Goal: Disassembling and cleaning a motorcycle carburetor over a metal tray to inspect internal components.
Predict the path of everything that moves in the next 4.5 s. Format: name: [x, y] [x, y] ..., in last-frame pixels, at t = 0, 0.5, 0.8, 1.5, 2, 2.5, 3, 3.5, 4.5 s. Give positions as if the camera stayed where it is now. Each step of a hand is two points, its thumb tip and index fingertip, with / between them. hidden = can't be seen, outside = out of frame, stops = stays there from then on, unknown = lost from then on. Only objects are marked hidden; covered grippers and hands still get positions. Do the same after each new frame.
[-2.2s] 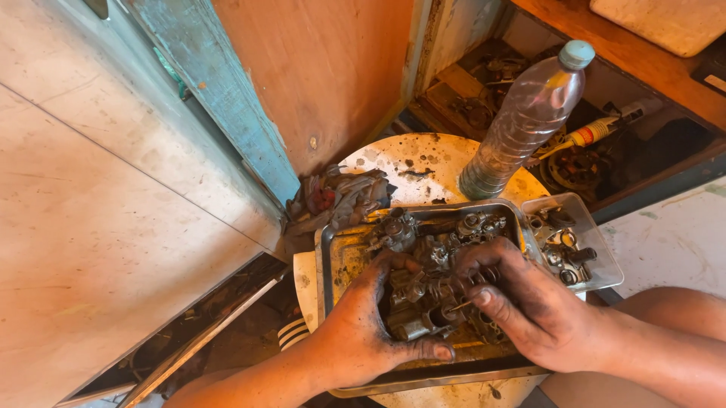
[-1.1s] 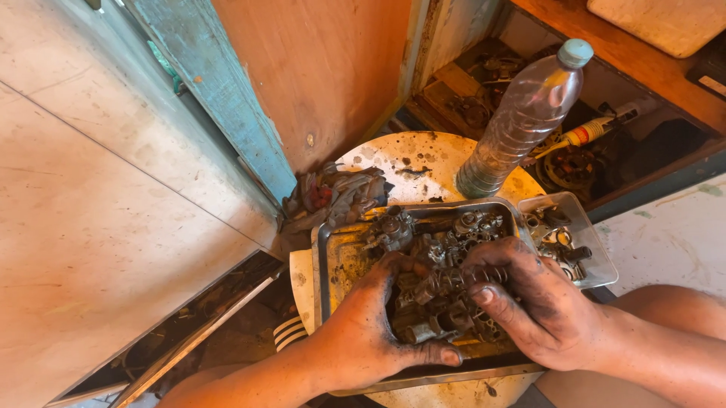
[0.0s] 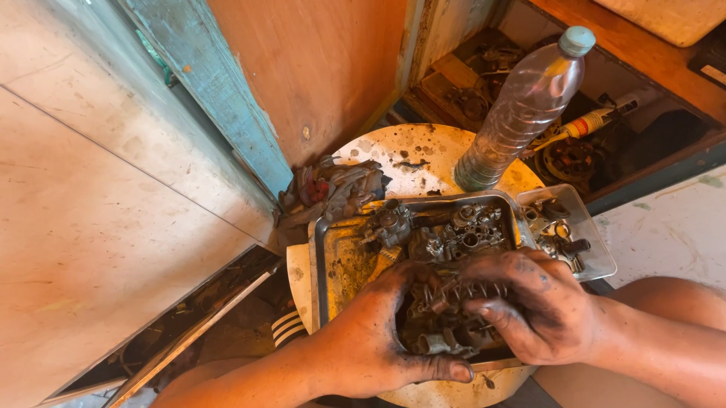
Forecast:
carburetor body: [440, 324] [453, 310] [447, 295] [445, 264] [425, 270] [434, 292] [375, 256] [375, 269] [442, 260]
coil spring with throttle slide: [465, 291] [491, 263] [487, 248] [459, 224] [435, 231] [434, 243] hidden hidden hidden
left hand: [468, 373]/[465, 279] [476, 355]/[471, 264] [474, 333]/[462, 262] [475, 302]/[464, 230] [454, 298]/[432, 240] [460, 335]/[433, 261] [379, 295]/[370, 226] [386, 298]/[377, 232] [460, 308]/[431, 233]
right hand: [478, 306]/[468, 269] [507, 271]/[496, 245] [504, 256]/[498, 231] [482, 236]/[473, 213] [447, 222]/[439, 214] [449, 236]/[444, 234] [435, 309]/[427, 292] [408, 249]/[399, 256] [488, 324]/[413, 218]

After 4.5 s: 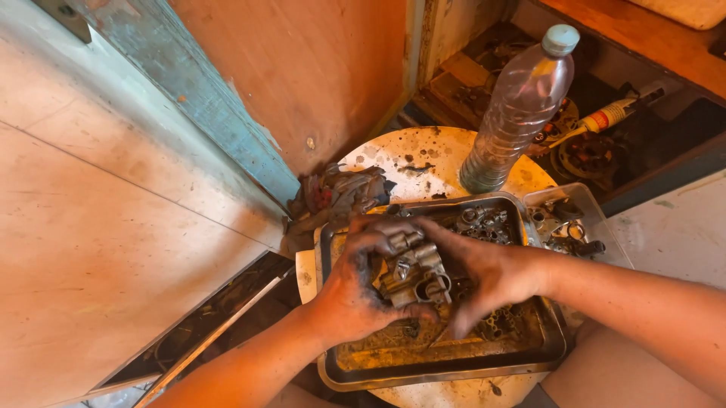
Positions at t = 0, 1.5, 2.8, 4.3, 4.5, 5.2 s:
carburetor body: [411, 270] [449, 215] [387, 287] [347, 271] [350, 273] [354, 272]
left hand: [433, 316]/[395, 244] [446, 255]/[431, 239] [410, 335]/[383, 249] [368, 299]/[341, 247] [369, 297]/[340, 253] [364, 302]/[341, 247]
right hand: [450, 333]/[390, 228] [455, 244]/[460, 164] [409, 340]/[382, 256] [525, 163]/[507, 143] [430, 310]/[396, 301] [412, 308]/[402, 305]

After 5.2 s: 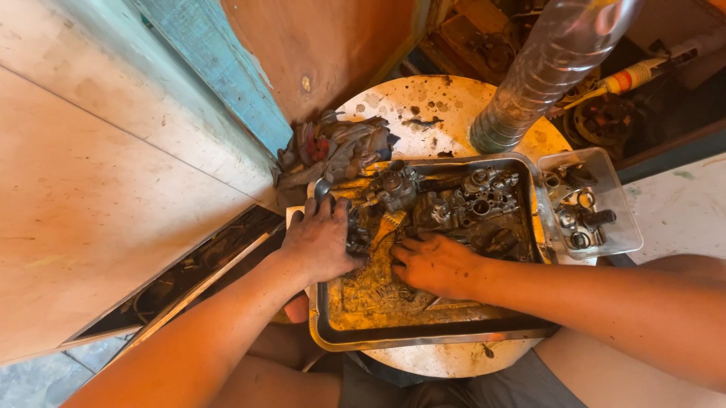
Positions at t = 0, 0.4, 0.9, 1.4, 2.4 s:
left hand: [366, 264]/[342, 204] [369, 265]/[351, 209] [337, 277]/[334, 203] [340, 275]/[326, 211] [350, 275]/[338, 217]
right hand: [413, 271]/[402, 268] [422, 252]/[402, 233] [468, 232]/[462, 212] [459, 229]/[439, 203] [459, 277]/[442, 274]

